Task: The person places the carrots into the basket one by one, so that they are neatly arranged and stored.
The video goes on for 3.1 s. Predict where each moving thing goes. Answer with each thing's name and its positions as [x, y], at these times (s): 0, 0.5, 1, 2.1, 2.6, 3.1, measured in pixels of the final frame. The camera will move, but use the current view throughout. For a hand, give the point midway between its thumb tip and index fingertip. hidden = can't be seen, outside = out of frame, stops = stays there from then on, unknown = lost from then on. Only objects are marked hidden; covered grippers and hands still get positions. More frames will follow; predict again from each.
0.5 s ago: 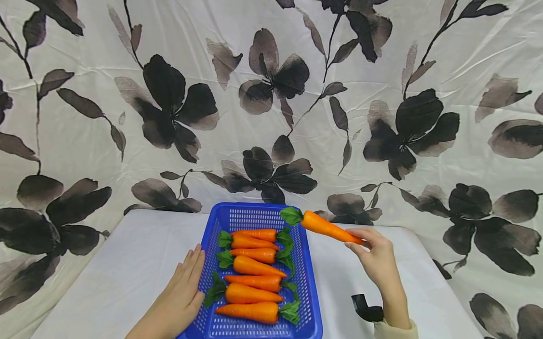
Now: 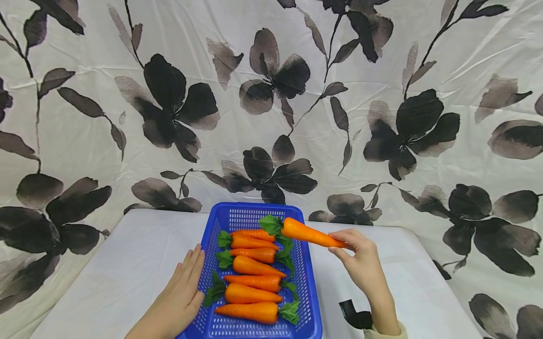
orange carrot with green leaves: [303, 233] [278, 247] [260, 266] [238, 305] [239, 323] hidden
right hand: [320, 241] [298, 252] [283, 263] [255, 295] [261, 312] unknown

